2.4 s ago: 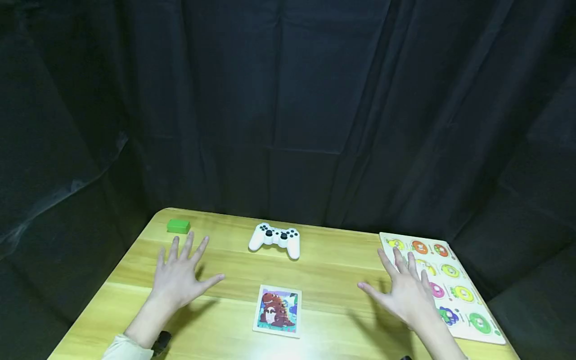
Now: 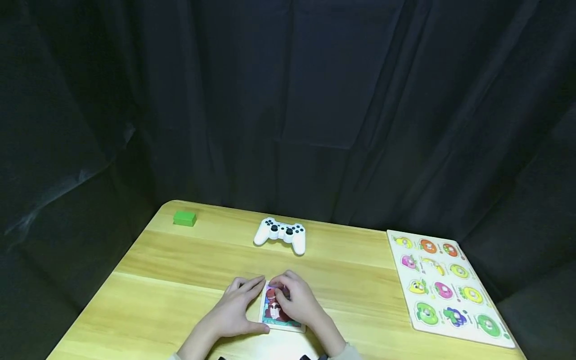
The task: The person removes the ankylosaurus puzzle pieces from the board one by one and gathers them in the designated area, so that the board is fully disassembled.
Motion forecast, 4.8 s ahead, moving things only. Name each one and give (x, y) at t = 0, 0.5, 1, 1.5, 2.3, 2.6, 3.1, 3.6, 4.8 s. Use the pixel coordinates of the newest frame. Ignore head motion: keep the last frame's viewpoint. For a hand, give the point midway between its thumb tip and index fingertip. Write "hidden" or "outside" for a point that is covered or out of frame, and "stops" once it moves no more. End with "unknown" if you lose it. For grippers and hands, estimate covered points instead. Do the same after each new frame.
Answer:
left hand: (281, 296) (281, 297) (282, 297) (287, 307) (287, 311) (286, 313) (287, 314) (287, 315) (283, 307)

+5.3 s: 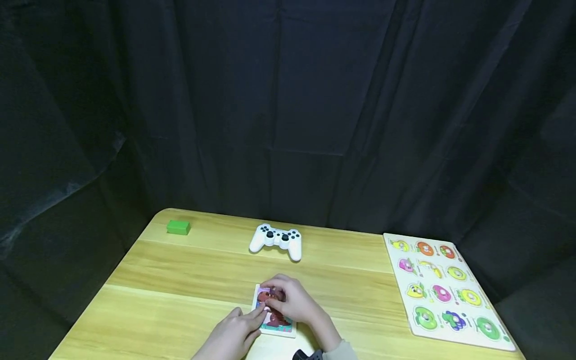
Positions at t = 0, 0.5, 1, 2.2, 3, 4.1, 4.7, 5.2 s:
purple and red dinosaur-head puzzle piece: (265, 294) (265, 292) (296, 286) (311, 291) hidden (311, 291) stops
right hand: (274, 288) (277, 284) (307, 281) (322, 284) (284, 282) (280, 293) stops

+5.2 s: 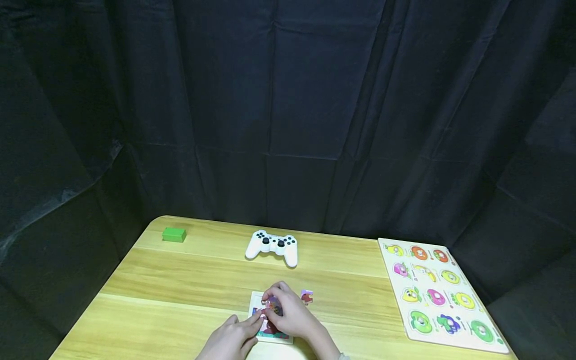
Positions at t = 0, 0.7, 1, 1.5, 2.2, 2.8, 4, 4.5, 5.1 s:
lilac puzzle piece with dinosaur spikes: (271, 302) (271, 302) (271, 301) (271, 299) (270, 299) (268, 302) (269, 305) (271, 301) (332, 298)
right hand: (276, 299) (275, 300) (277, 298) (279, 293) (278, 293) (279, 293) (276, 301) (283, 294) (339, 290)

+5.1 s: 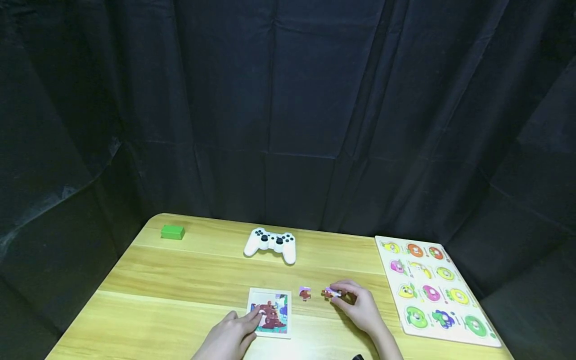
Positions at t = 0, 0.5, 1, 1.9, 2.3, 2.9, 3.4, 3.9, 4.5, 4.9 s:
left hand: (273, 319) (273, 319) (274, 319) (270, 318) (270, 318) (270, 318) (279, 318) (288, 320) stops
right hand: (336, 287) (329, 290) (330, 285) (281, 299) (283, 299) (283, 298) (285, 293) (288, 294) stops

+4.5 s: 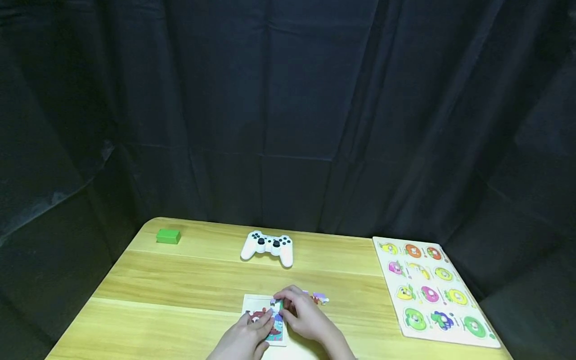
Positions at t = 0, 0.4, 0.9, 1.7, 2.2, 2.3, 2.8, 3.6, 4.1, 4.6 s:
puzzle piece with green leaves: (278, 305) (279, 305) (291, 293) (338, 300) stops
left hand: (285, 325) (285, 325) (285, 325) (284, 325) (284, 325) (284, 325) (277, 310) (260, 311) stops
right hand: (288, 299) (288, 299) (304, 286) (346, 293) (346, 294) (346, 294) (326, 283) (261, 311) stops

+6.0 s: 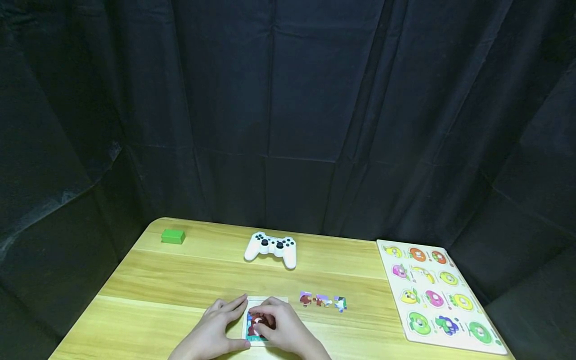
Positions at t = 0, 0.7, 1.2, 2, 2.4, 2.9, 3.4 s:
blue and red dinosaur-chest puzzle piece: (256, 318) (256, 318) (257, 317) (304, 306) (308, 315) (307, 317) hidden
right hand: (264, 311) (264, 305) (264, 310) (309, 300) (314, 308) (315, 309) (293, 301)

